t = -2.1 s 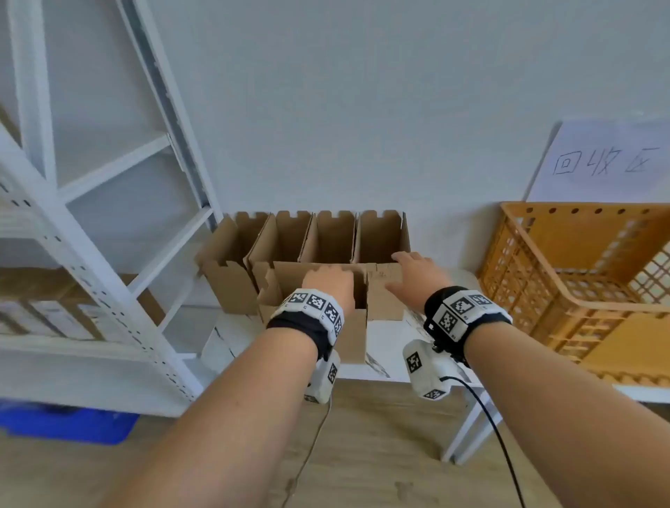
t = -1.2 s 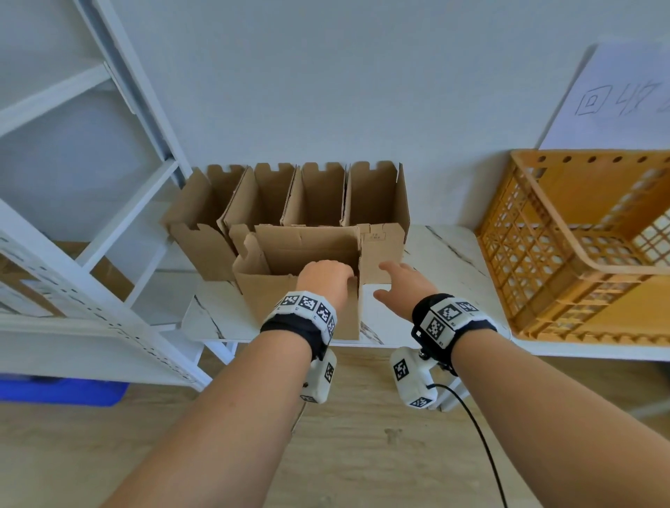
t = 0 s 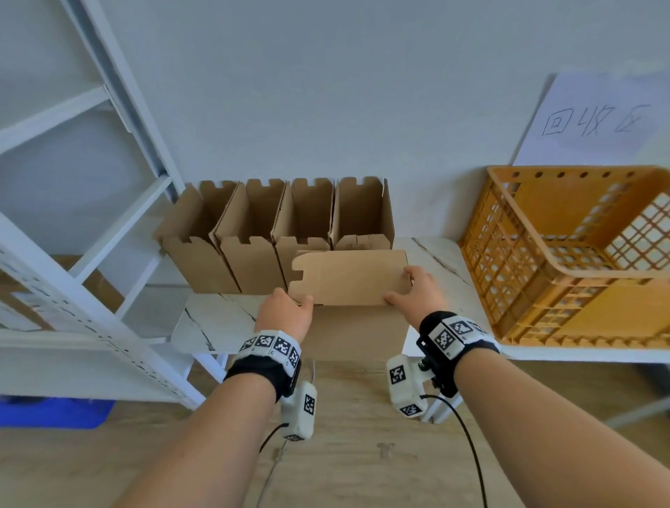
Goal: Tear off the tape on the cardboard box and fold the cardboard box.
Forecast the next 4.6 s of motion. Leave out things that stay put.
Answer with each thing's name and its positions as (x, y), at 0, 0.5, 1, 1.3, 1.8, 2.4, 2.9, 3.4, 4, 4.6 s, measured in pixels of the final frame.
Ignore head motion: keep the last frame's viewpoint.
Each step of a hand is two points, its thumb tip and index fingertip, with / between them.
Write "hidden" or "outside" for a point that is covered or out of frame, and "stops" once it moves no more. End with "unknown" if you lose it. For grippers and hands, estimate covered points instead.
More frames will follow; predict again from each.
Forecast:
left hand: (308, 296)/(289, 302) (373, 284)/(369, 260) (367, 276)/(365, 262) (372, 266)/(372, 246) (372, 268)/(373, 247) (370, 268)/(371, 248) (371, 268)/(370, 247) (356, 274)/(362, 248) (358, 269)/(362, 253) (355, 271)/(363, 255)
right hand: (387, 294)/(407, 267) (396, 285)/(405, 268) (393, 262)/(379, 260) (395, 257)/(384, 264) (393, 259)/(386, 261) (395, 256)/(385, 257) (388, 260)/(385, 262) (382, 269)/(380, 268) (382, 262)/(401, 254) (382, 265)/(397, 258)

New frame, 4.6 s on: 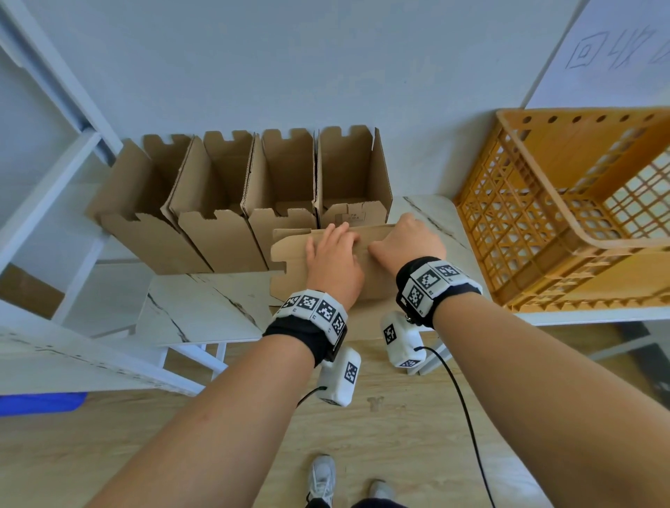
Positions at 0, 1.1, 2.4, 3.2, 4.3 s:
left hand: (349, 252)/(357, 230) (374, 255)/(365, 231) stops
right hand: (381, 242)/(398, 232) (396, 238)/(382, 245) (392, 250)/(385, 246) (394, 233)/(382, 235) (396, 244)/(390, 249)

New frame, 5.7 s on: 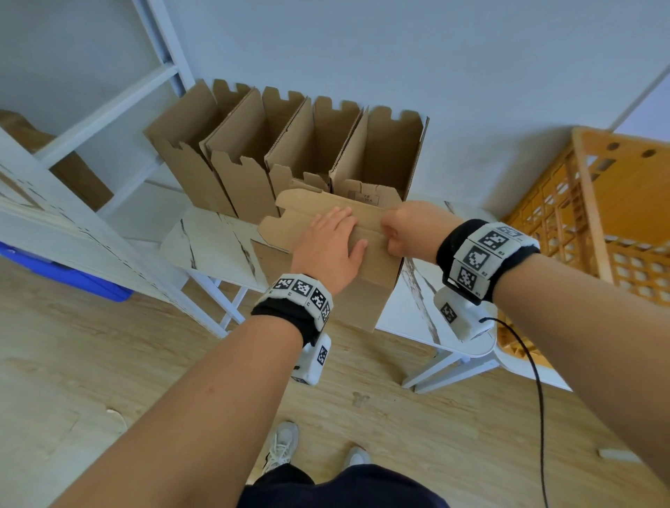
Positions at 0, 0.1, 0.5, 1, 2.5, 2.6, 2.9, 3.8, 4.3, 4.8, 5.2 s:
brown cardboard box: (330, 257) (330, 257) (332, 256) (343, 253) (338, 254) (336, 254) (338, 253) stops
left hand: (364, 236)/(355, 211) (364, 235)/(355, 211) (371, 238)/(378, 224) (381, 245)/(389, 223) (353, 240)/(372, 223) (355, 241)/(373, 226) (358, 244)/(375, 229) (360, 245)/(378, 231) (360, 244)/(376, 228) (334, 234)/(358, 217) (334, 234)/(357, 217)
right hand: (387, 239)/(391, 239) (397, 227)/(395, 232) (407, 227)/(404, 214) (415, 241)/(416, 224) (385, 241)/(401, 241) (389, 240)/(402, 240) (402, 240)/(408, 247) (397, 242)/(401, 249) (407, 249)/(404, 259) (392, 237)/(388, 246) (389, 250)/(395, 250)

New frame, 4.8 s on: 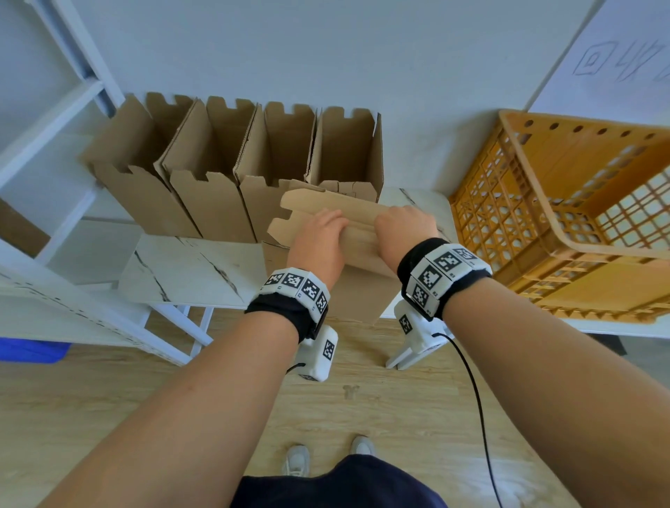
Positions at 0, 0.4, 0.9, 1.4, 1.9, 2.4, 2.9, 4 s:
left hand: (330, 235)/(348, 215) (331, 235)/(347, 215) (328, 237)/(345, 218) (338, 237)/(346, 224) (341, 241)/(349, 229) (340, 240)/(349, 229) (343, 237)/(351, 227) (340, 243)/(356, 226)

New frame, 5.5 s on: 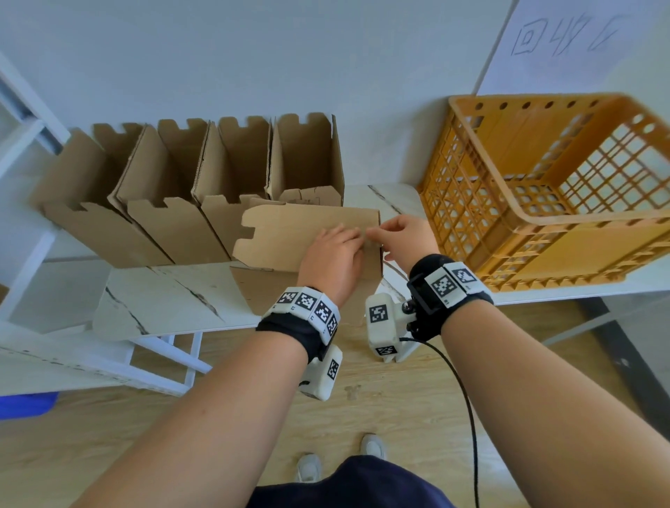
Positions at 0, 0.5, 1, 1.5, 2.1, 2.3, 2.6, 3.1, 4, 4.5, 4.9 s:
brown cardboard box: (307, 260) (306, 262) (307, 260) (307, 261) (307, 262) (307, 262) (307, 262) (310, 260) (296, 256) (287, 261) (289, 261)
strip of brown tape: (371, 235) (386, 236) (387, 240) (385, 241) (385, 242) (383, 243) (389, 243) (398, 241) (304, 215) (290, 224) (288, 227)
left hand: (358, 245)/(365, 234) (360, 246)/(365, 236) (391, 257)/(364, 245) (387, 257)/(386, 222) (379, 248)/(386, 222) (390, 258)/(383, 225) (388, 258)/(384, 232) (393, 264)/(382, 213) (296, 233)/(290, 225) (279, 229)/(269, 234) (271, 222)/(266, 228)
right hand: (368, 230)/(376, 233) (388, 242)/(394, 240) (389, 236)/(384, 237) (388, 245)/(381, 242) (385, 246)/(383, 243) (379, 249)/(374, 255) (382, 248)/(379, 246) (398, 243)/(395, 241) (309, 220)/(310, 218) (297, 229)/(291, 226) (295, 233)/(291, 228)

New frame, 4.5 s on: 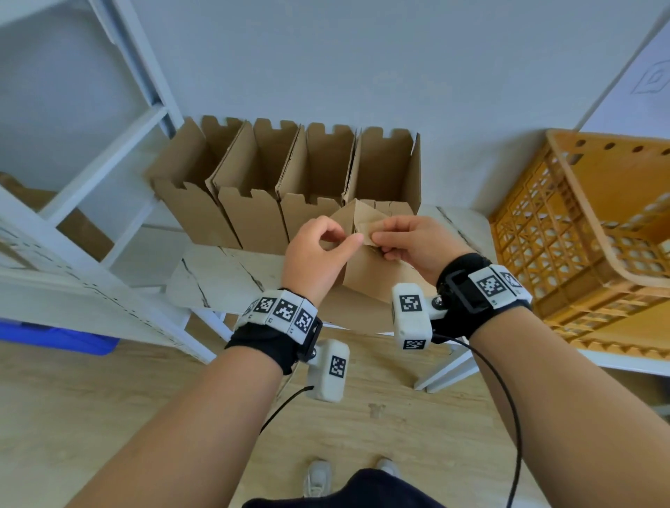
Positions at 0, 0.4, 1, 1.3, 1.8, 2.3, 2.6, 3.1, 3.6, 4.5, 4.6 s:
brown cardboard box: (358, 268) (360, 268) (366, 270) (377, 276) (377, 286) (392, 292) (396, 289) (402, 288) stops
strip of brown tape: (366, 233) (364, 236) (378, 248) (373, 257) (353, 268) (384, 277) (404, 275) (412, 276) (421, 278) (450, 280) (450, 281)
left hand: (358, 236)/(347, 239) (351, 228)/(344, 233) (339, 227)/(339, 213) (356, 241)/(329, 220) (330, 254)/(322, 247) (344, 261)/(331, 257) (344, 261)/(327, 254) (344, 261)/(347, 222) (387, 271)/(385, 239) (385, 273)/(397, 233) (389, 277)/(412, 238)
right hand: (372, 239)/(368, 235) (369, 242)/(367, 237) (399, 251)/(403, 253) (385, 257)/(379, 256) (364, 263)/(363, 263) (399, 265)/(391, 262) (427, 259)/(420, 260) (402, 275)/(416, 262) (434, 269)/(427, 268) (444, 274)/(465, 275) (448, 280)/(463, 282)

